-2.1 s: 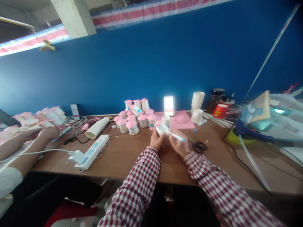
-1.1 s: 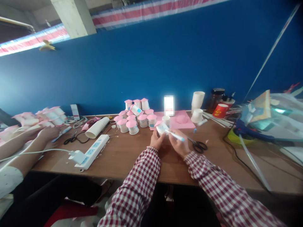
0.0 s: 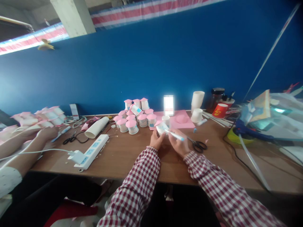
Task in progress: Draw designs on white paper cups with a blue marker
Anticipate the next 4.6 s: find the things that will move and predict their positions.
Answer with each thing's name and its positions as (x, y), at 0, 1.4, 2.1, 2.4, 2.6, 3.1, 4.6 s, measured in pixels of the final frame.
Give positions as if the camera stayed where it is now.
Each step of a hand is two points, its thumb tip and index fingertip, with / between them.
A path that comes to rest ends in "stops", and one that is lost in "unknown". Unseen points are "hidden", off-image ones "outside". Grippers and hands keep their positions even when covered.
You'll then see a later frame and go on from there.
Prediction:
right hand: (170, 134)/(168, 132) (170, 133)/(168, 132) (170, 134)/(168, 132) (170, 134)/(169, 133) (170, 134)/(169, 133) (170, 133)/(169, 133) (175, 130)/(172, 126)

